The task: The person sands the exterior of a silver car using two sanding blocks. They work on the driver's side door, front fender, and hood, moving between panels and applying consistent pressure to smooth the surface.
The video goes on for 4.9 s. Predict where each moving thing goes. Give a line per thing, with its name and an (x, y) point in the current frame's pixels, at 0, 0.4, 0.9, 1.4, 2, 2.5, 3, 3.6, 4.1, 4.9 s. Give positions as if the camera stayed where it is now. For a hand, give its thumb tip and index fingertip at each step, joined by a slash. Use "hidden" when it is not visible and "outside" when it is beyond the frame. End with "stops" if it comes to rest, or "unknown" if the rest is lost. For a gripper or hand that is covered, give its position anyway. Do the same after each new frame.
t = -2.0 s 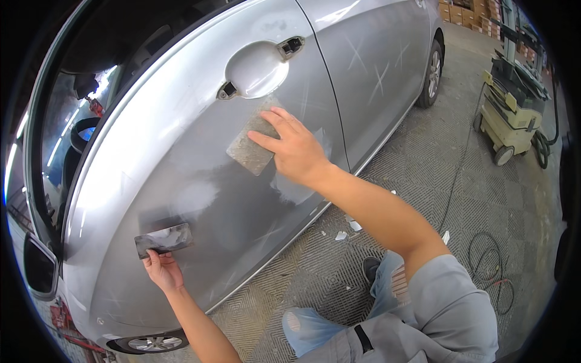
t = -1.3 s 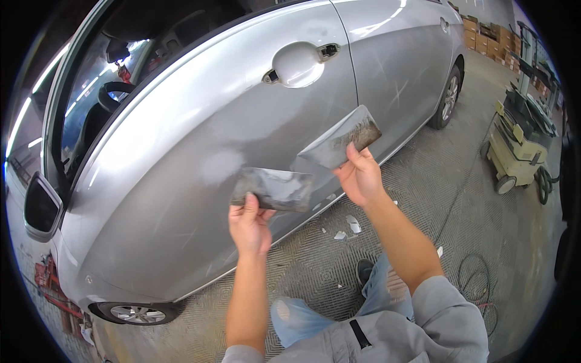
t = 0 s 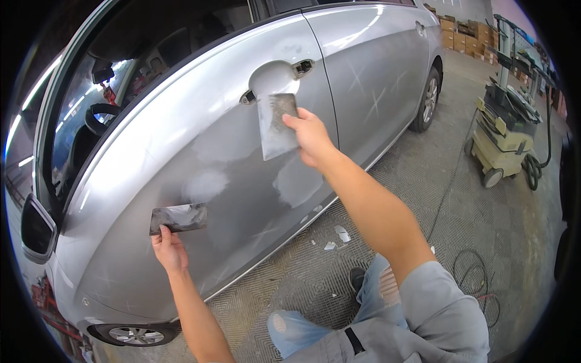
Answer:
dark metal putty scraper with gray filler: (179, 218) (219, 206) (175, 225) (176, 225) (176, 226) (175, 226) (176, 227) (178, 231) (201, 227) (257, 250)
wide worn gray-brown putty scraper: (278, 125) (262, 189) (283, 121) (280, 122) (280, 122) (274, 124) (266, 126) (275, 146) (283, 183) (276, 227)
left hand: (160, 226)/(160, 218) (194, 213)/(196, 206) (157, 234)/(158, 225) (158, 235)/(158, 227) (158, 236)/(158, 227) (158, 236)/(158, 228) (157, 236)/(158, 227) (162, 237)/(162, 228) (178, 237)/(181, 231) (240, 256)/(241, 250)
right hand: (287, 115)/(283, 112) (278, 192)/(274, 187) (289, 111)/(290, 109) (286, 113)/(287, 108) (286, 113)/(287, 108) (280, 115)/(282, 110) (272, 116)/(270, 115) (279, 139)/(275, 132) (290, 186)/(281, 178) (294, 235)/(291, 231)

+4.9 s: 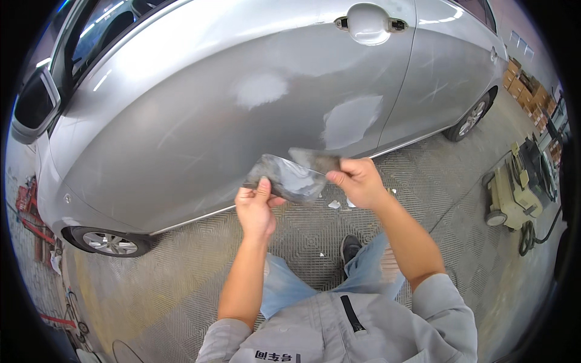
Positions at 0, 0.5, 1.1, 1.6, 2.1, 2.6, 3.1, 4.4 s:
dark metal putty scraper with gray filler: (285, 178) (291, 184) (225, 157) (149, 134) (146, 141) (146, 143) (146, 142) (215, 186)
wide worn gray-brown putty scraper: (314, 161) (341, 153) (296, 154) (264, 95) (264, 95) (278, 104) (283, 114) (277, 94)
left hand: (265, 178)/(267, 173) (272, 182)/(274, 176) (214, 170)/(211, 163) (125, 138)/(127, 125) (125, 147)/(126, 136) (124, 147)/(127, 135) (126, 146)/(128, 137) (190, 193)/(192, 180)
right hand: (329, 175)/(327, 170) (353, 145)/(348, 149) (315, 163)/(291, 159) (273, 115)/(255, 97) (270, 119)/(254, 99) (285, 124)/(269, 106) (289, 131)/(273, 112) (286, 110)/(271, 93)

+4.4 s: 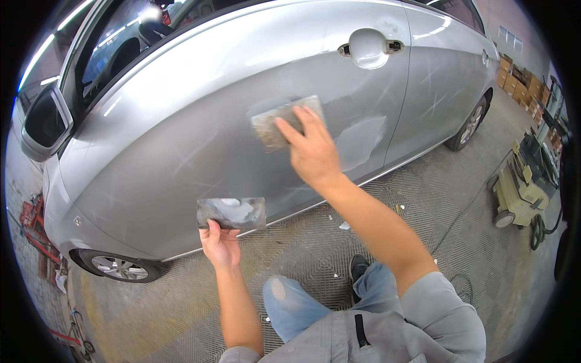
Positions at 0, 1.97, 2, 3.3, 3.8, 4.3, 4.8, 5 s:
dark metal putty scraper with gray filler: (231, 212) (226, 217) (227, 218) (238, 215) (274, 211) (232, 214) stops
wide worn gray-brown putty scraper: (288, 123) (268, 136) (270, 139) (281, 146) (295, 180) (293, 101) (290, 101) (321, 132)
left hand: (206, 220)/(208, 207) (203, 224)/(206, 213) (203, 224)/(207, 214) (215, 220)/(218, 210) (251, 212)/(251, 206) (208, 221)/(210, 212) stops
right hand: (297, 137)/(282, 121) (274, 152)/(256, 140) (276, 157)/(257, 145) (289, 162)/(271, 149) (304, 187)/(300, 188) (305, 119)/(301, 102) (302, 118)/(297, 101) (323, 134)/(320, 124)

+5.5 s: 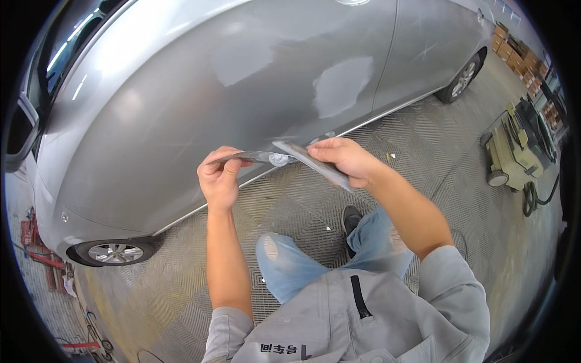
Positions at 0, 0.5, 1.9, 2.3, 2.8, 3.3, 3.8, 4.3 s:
dark metal putty scraper with gray filler: (254, 158) (287, 160) (268, 156) (288, 160) (275, 174) (319, 212) (297, 194) (310, 186)
wide worn gray-brown putty scraper: (313, 165) (330, 125) (362, 123) (365, 132) (355, 154) (304, 170) (330, 157) (348, 184)
left hand: (239, 159)/(240, 153) (266, 161)/(267, 156) (247, 165)/(248, 158) (264, 167)/(266, 160) (263, 179)/(262, 171) (302, 194)/(310, 190) (279, 193)/(282, 187) (291, 181)/(295, 176)
right hand: (310, 150)/(302, 156) (337, 128)/(331, 119) (370, 128)/(366, 125) (377, 138)/(373, 130) (364, 148)/(358, 144) (308, 161)/(300, 156) (342, 158)/(339, 155) (359, 190)/(356, 184)

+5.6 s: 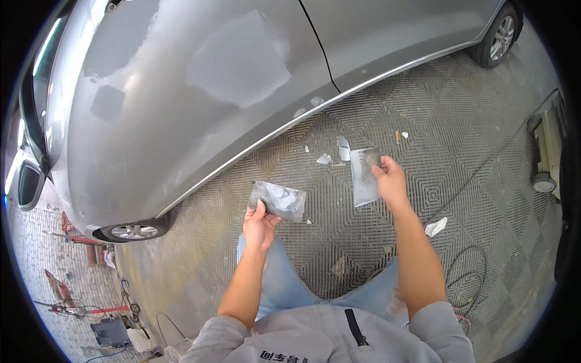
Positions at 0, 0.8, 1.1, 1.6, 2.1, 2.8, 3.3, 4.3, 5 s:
dark metal putty scraper with gray filler: (278, 201) (232, 251) (47, 276) hidden (44, 290) (70, 268) (80, 236) (83, 226) (83, 226)
wide worn gray-brown putty scraper: (366, 176) (402, 215) (293, 167) (53, 272) (40, 279) (80, 230) (87, 250) (105, 227) (105, 226)
left hand: (259, 200)/(262, 196) (214, 251)/(219, 236) (47, 278)/(51, 270) unknown
right hand: (373, 167)/(373, 164) (416, 209)/(415, 199) (316, 124)/(314, 91) unknown

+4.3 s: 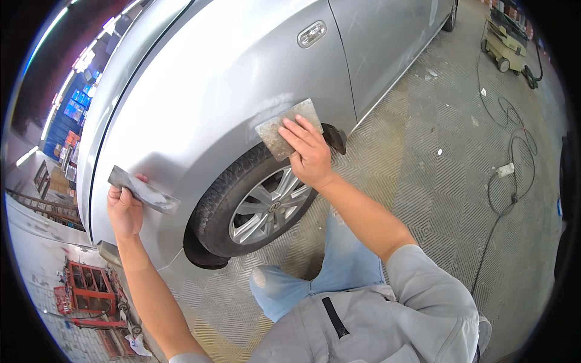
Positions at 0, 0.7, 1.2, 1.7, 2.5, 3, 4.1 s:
wide worn gray-brown putty scraper: (289, 129) (281, 134) (286, 146) (297, 135) (290, 128) (287, 117) (279, 131)
right hand: (298, 146)/(283, 129) (289, 154)/(273, 135) (293, 163)/(275, 145) (303, 154)/(289, 135) (297, 149)/(284, 129) (296, 141)/(282, 120) (286, 152)/(273, 134)

